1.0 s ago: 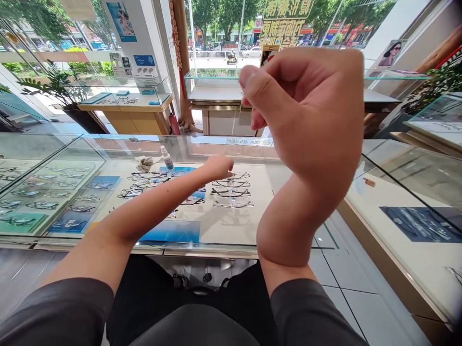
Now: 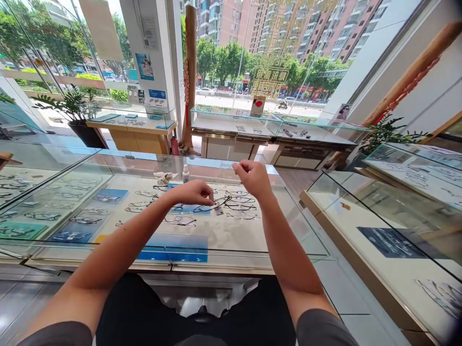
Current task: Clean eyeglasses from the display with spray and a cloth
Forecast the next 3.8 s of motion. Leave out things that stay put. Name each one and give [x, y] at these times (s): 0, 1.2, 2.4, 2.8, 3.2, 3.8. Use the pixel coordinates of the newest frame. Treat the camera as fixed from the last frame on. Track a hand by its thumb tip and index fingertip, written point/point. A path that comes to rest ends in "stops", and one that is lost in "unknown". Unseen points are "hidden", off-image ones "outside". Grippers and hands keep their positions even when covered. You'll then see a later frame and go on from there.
dark-framed eyeglasses: [219, 203] [208, 198] [210, 194] [211, 197] [213, 198] [214, 201]
right hand: [233, 165]/[239, 177] [205, 204]/[206, 202] [199, 198]/[207, 195] [202, 193]/[205, 195] [204, 192]/[205, 193] [209, 194]/[206, 193]

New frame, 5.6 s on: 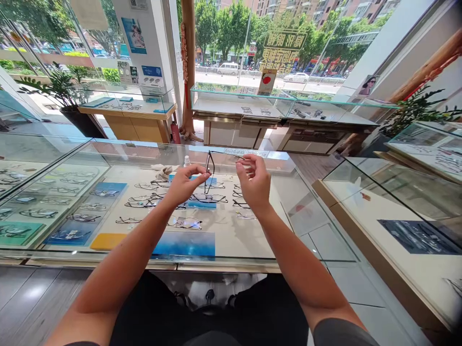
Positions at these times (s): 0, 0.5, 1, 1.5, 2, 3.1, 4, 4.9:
dark-framed eyeglasses: [210, 173] [214, 175] [213, 172] [199, 167] [214, 170] [225, 167] [226, 166] [220, 174]
small spray bottle: [187, 161] [187, 161] [187, 161] [187, 161] [187, 161] [186, 168] [184, 157] [192, 171]
left hand: [211, 174]/[205, 179] [216, 178]/[208, 184] [215, 175]/[209, 180] [205, 166]/[199, 172] [215, 178]/[210, 182] [192, 170]/[194, 165] [196, 169]/[180, 161] [192, 155]/[199, 170]
right hand: [238, 164]/[241, 160] [220, 175]/[241, 153] [233, 178]/[239, 154] [232, 183]/[229, 164] [207, 190]/[207, 182] [217, 180]/[213, 175] [219, 179]/[214, 174] [216, 182]/[209, 184]

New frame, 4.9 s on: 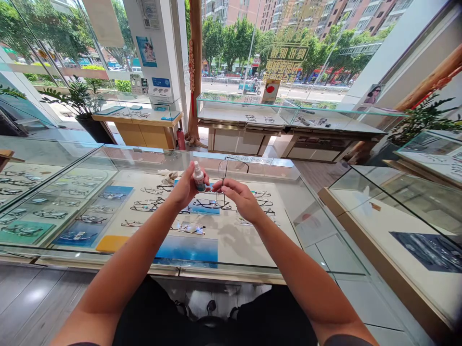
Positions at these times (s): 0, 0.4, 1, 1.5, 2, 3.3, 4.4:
dark-framed eyeglasses: [224, 180] [220, 185] [217, 185] [220, 182] [221, 187] [227, 187] [233, 186]
small spray bottle: [199, 176] [204, 183] [203, 181] [203, 181] [207, 172] [205, 178] [214, 177]
left hand: [198, 161]/[204, 176] [207, 171]/[208, 186] [205, 171]/[207, 186] [205, 167]/[209, 185] [207, 174]/[205, 170] [208, 172]/[209, 177] [211, 185]/[210, 174]
right hand: [221, 187]/[213, 189] [217, 192]/[209, 197] [217, 192]/[209, 197] [221, 188]/[211, 192] [223, 184]/[213, 189] [231, 177]/[221, 181] [234, 172]/[227, 173]

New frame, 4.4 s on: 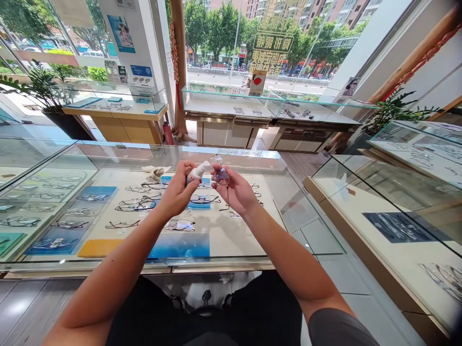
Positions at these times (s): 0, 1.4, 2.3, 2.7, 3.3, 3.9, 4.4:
dark-framed eyeglasses: [222, 180] [219, 172] [221, 176] [222, 175] [228, 168] [235, 161] [247, 161]
small spray bottle: [198, 172] [180, 153] [186, 165] stops
beige cleaning cloth: [155, 173] [155, 173] [155, 173] [150, 174] hidden hidden [243, 175]
left hand: [199, 180]/[197, 169] [185, 159]/[184, 155] [168, 162]/[165, 159] [159, 165]/[155, 164] [156, 119]/[153, 127] [228, 158]/[214, 164] [255, 162]/[234, 158]
right hand: [222, 166]/[214, 167] [223, 165]/[212, 168] [223, 164]/[213, 167] [224, 165]/[214, 167] [233, 160]/[222, 162] [239, 156]/[229, 158] [254, 150]/[243, 151]

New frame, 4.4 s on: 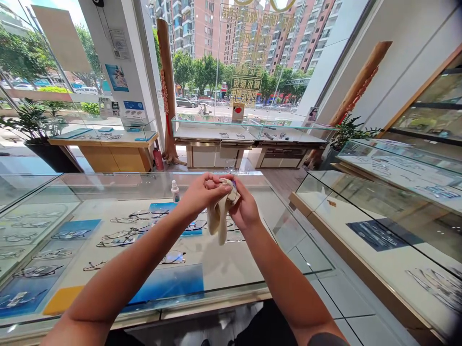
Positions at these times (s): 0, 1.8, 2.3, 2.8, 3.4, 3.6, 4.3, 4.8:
dark-framed eyeglasses: [230, 186] [208, 169] [208, 170] [208, 170] [208, 172] [205, 174] [195, 179] [196, 180]
beige cleaning cloth: [220, 207] [191, 194] [190, 194] [191, 194] [191, 192] [175, 191] [155, 180] [168, 179]
left hand: [235, 189]/[218, 184] [214, 170]/[211, 179] [214, 186]/[211, 180] [216, 180]/[212, 180] [206, 169]/[206, 183] [196, 164]/[198, 179] [184, 153]/[190, 167] [196, 168]/[197, 162]
right hand: [234, 178]/[226, 178] [204, 161]/[199, 161] unknown

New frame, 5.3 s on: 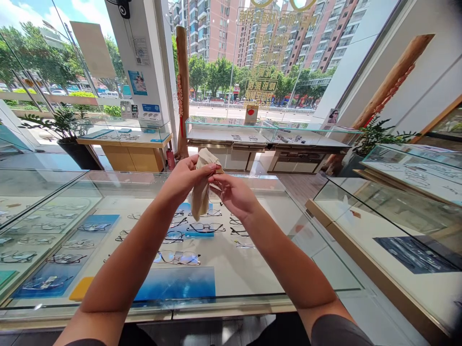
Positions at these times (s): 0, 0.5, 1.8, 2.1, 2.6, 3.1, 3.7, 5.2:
dark-framed eyeglasses: [215, 181] [219, 183] [220, 186] [220, 185] [220, 185] [222, 183] [233, 189] [236, 168]
beige cleaning cloth: [204, 183] [200, 183] [208, 183] [205, 181] [207, 182] [209, 183] [219, 199] [208, 179]
left hand: [220, 165]/[217, 165] [202, 155]/[209, 162] [218, 173]/[216, 164] [217, 175]/[215, 165] [222, 178]/[213, 165] [214, 158]/[214, 164] [232, 167]/[224, 173] [195, 142]/[204, 156]
right hand: [213, 175]/[213, 176] [216, 172]/[215, 177] [215, 177]/[212, 184] [217, 176]/[214, 184] [215, 177]/[214, 184] [220, 178]/[219, 186] [237, 187]/[234, 195] [239, 157]/[235, 168]

